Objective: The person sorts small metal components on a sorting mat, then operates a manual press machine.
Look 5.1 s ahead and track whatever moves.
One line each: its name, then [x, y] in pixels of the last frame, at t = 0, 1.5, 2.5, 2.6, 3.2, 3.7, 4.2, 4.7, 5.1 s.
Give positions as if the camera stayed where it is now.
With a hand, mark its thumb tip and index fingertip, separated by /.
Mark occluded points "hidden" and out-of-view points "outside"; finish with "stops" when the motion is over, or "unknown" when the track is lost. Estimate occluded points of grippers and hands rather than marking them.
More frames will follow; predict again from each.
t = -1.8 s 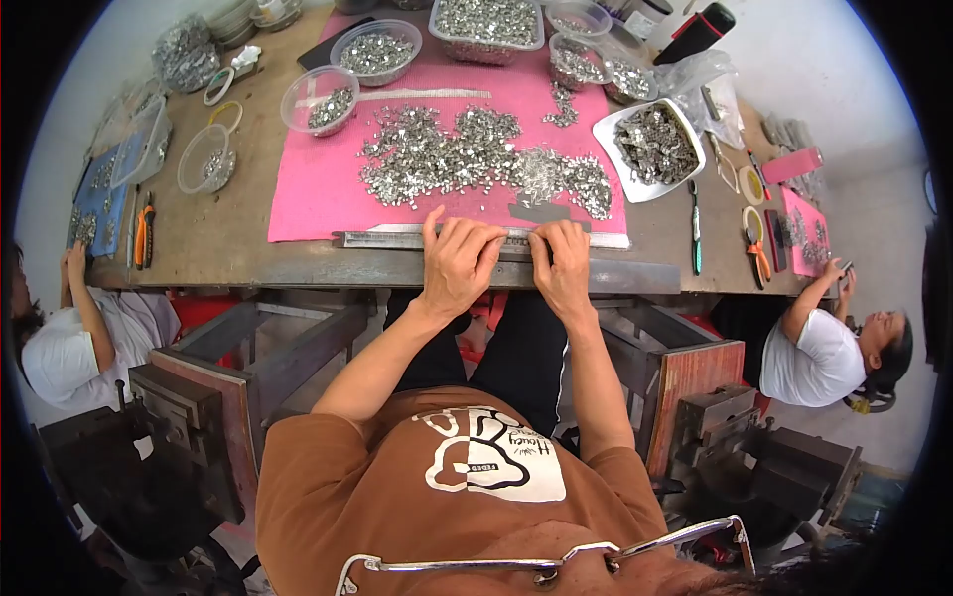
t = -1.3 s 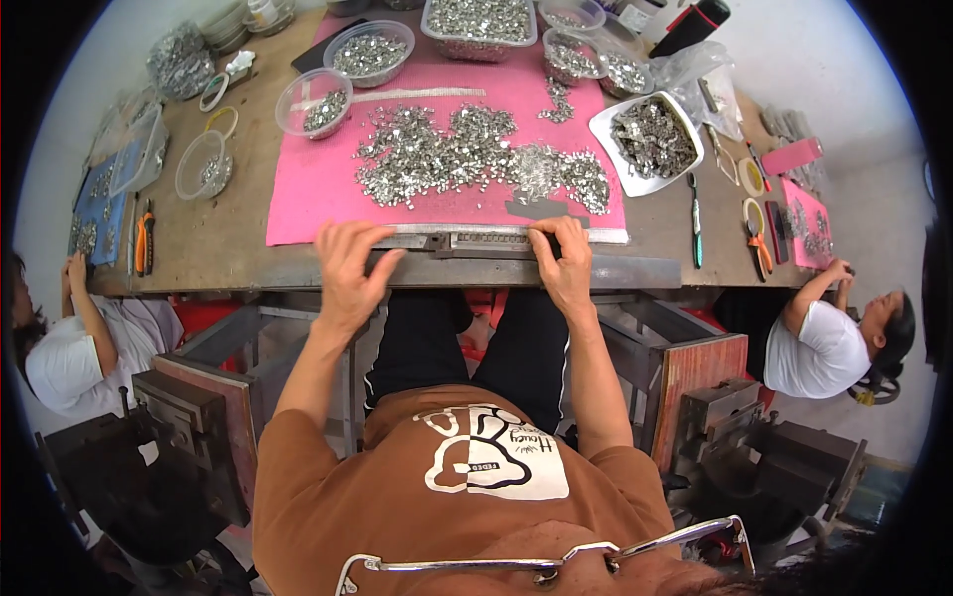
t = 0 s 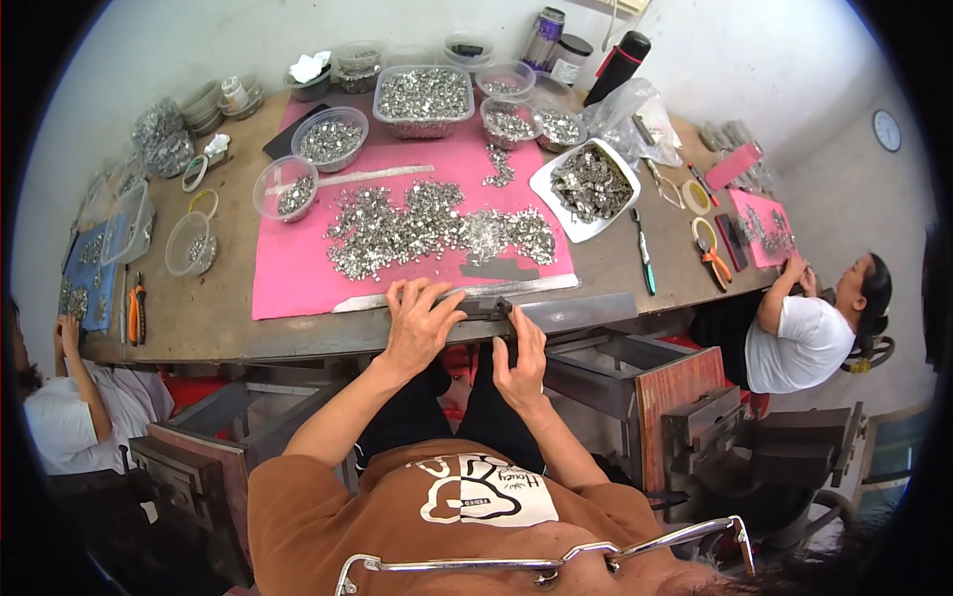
left hand: [461, 316]/[460, 293] [458, 190]/[454, 186] [449, 275]/[452, 273] [451, 276]/[452, 273] [452, 273]/[449, 270] [460, 275]/[458, 273] [459, 274]/[459, 271] [473, 308]/[472, 303] [473, 310]/[471, 304]
right hand: [504, 335]/[519, 303] [493, 222]/[496, 221] [504, 291]/[507, 290] [515, 284]/[517, 282] [490, 305]/[492, 300] [490, 307]/[491, 301] [494, 315]/[491, 304] [499, 314]/[496, 307] [504, 307]/[501, 304]

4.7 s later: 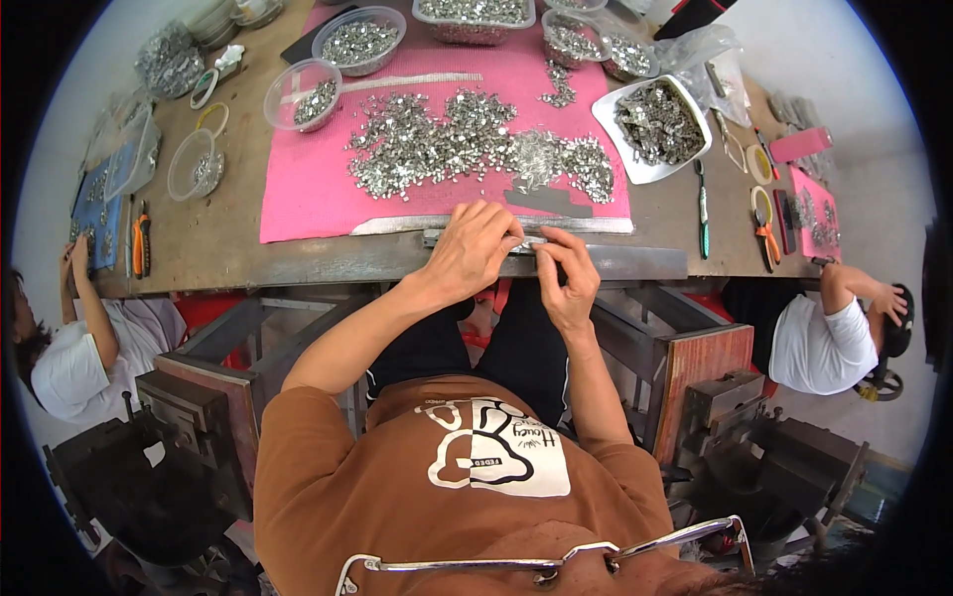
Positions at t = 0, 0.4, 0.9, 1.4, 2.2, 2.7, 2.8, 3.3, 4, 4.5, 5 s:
left hand: [513, 241]/[512, 235] [512, 242]/[512, 236] [510, 256]/[516, 246] [491, 187]/[495, 168] [463, 108]/[462, 102] [478, 197]/[482, 192] [479, 196]/[482, 191] [482, 196]/[478, 191] [487, 194]/[485, 189] [487, 215]/[487, 210] [494, 231]/[492, 227]
right hand: [541, 251]/[538, 242] [547, 244]/[545, 239] [548, 233]/[543, 225] [529, 142]/[528, 132] [510, 185]/[511, 180] [513, 238]/[513, 231] [514, 237]/[513, 231] [512, 245]/[507, 233] [518, 236]/[517, 230] [516, 244]/[511, 233] [554, 222]/[548, 213]

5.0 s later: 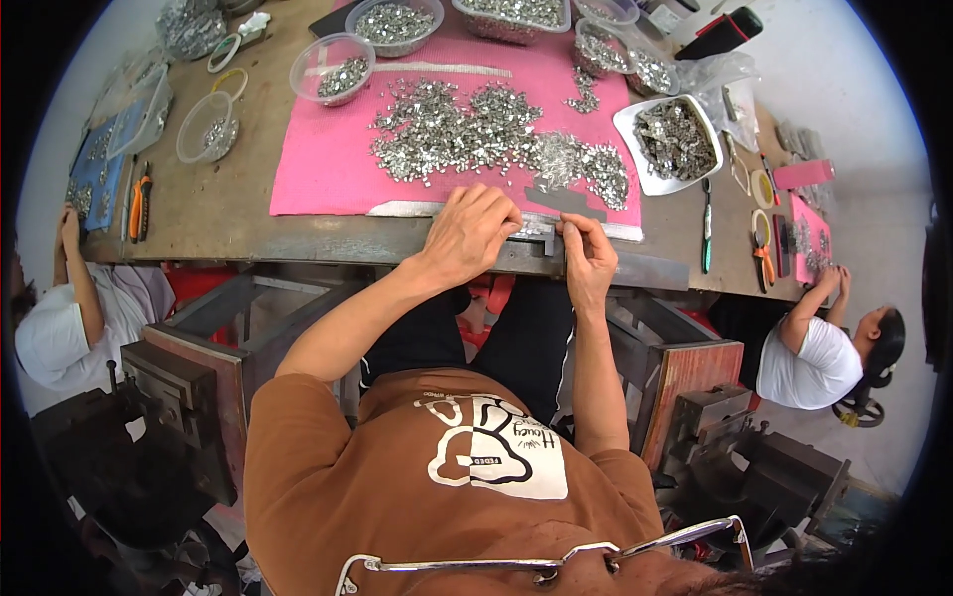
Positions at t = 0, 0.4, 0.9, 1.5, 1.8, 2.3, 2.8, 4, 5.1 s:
left hand: [511, 227]/[509, 222] [510, 235]/[513, 227] [526, 181]/[526, 172] [509, 201]/[506, 195] [508, 226]/[507, 218] [514, 225]/[510, 219] [513, 234]/[513, 228] [508, 242]/[514, 220] [509, 242]/[516, 222]
right hand: [568, 224]/[563, 215] [562, 226]/[560, 218] [559, 225]/[556, 218] [546, 192]/[551, 190] [549, 213]/[554, 210] unknown

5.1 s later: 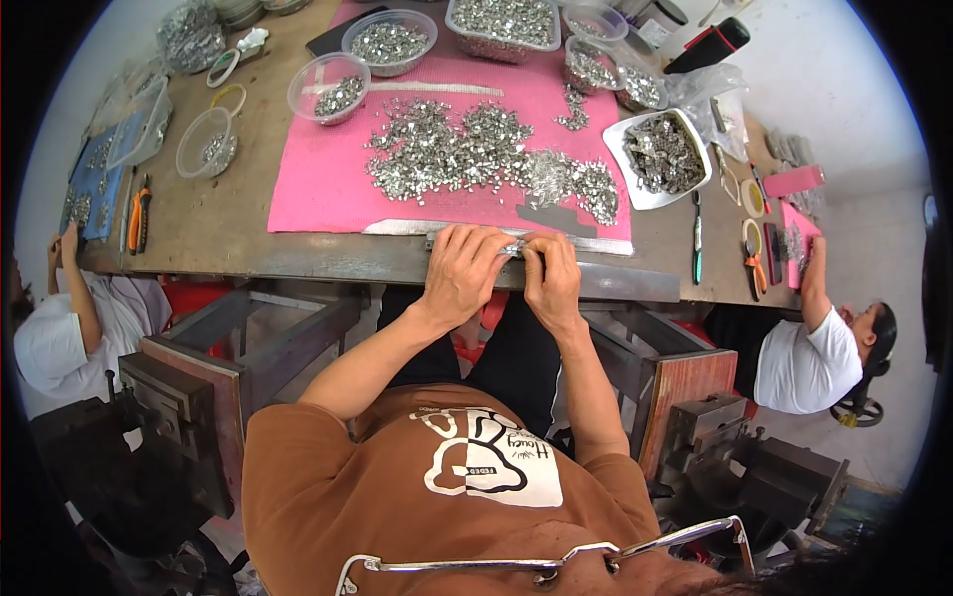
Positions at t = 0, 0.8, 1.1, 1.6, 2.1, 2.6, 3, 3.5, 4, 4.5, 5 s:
right hand: [528, 247]/[532, 247] [532, 244]/[537, 245] [526, 244]/[532, 244] [536, 212]/[531, 205] [520, 189]/[520, 185] [527, 243]/[531, 241] [526, 244]/[530, 242] [523, 246]/[526, 241] [521, 226]/[518, 219] [493, 182]/[489, 173] [466, 185]/[472, 179]

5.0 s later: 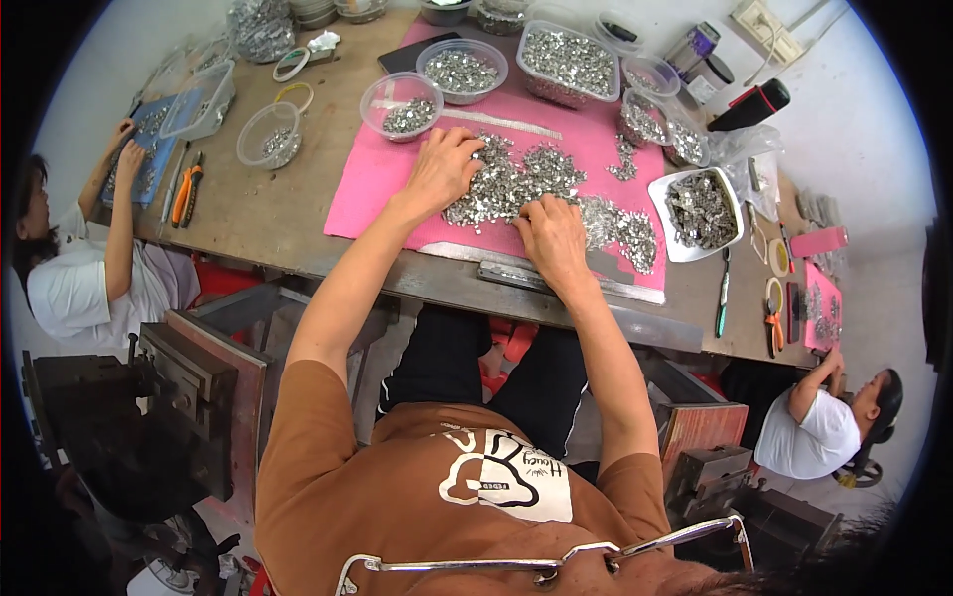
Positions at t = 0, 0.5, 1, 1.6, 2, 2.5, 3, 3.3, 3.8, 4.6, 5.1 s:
narrow metal channel jig: [527, 280] [527, 280] [527, 280] [501, 271] [497, 271] [496, 273] [498, 278] [506, 278] [508, 275] stops
left hand: [475, 162]/[481, 144] [472, 151]/[473, 147] [525, 223]/[528, 216] [500, 221]/[501, 215] [483, 237]/[485, 231] [483, 239]/[483, 233] [488, 248]/[488, 241] [488, 243]/[486, 238] [499, 268]/[497, 264] stops
right hand: [518, 219]/[524, 214] [532, 219]/[535, 219] [542, 246]/[544, 243] [518, 272]/[522, 270] [518, 273]/[522, 270] [520, 276]/[523, 271] [523, 286]/[523, 278] [535, 259]/[534, 250] [527, 233]/[530, 230] [541, 245]/[545, 242] [542, 250]/[544, 245]

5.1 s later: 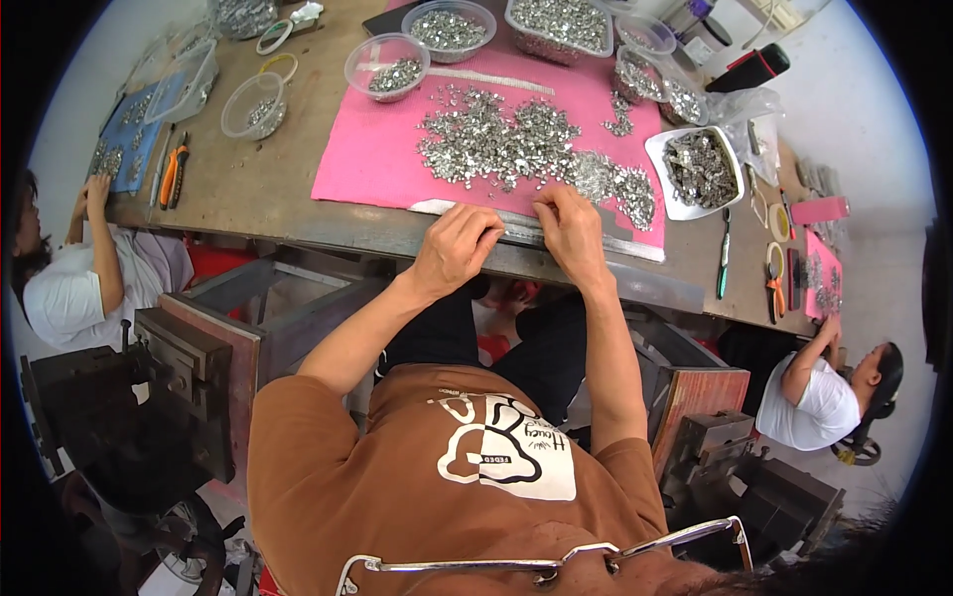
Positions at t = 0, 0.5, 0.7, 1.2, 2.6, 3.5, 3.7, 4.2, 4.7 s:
left hand: [495, 230]/[493, 223] [494, 234]/[493, 225] [488, 222]/[487, 216] [489, 192]/[485, 187] [510, 230]/[509, 224] [503, 196]/[494, 189] [504, 196]/[496, 190] [496, 196]/[494, 194] [499, 207]/[498, 200]
right hand: [537, 206]/[539, 201] [517, 233]/[522, 229] [518, 234]/[522, 230] [524, 226]/[520, 215] [536, 208]/[540, 205] [530, 235]/[533, 229] [528, 236]/[531, 230] [527, 225]/[529, 219] [533, 205]/[538, 202]

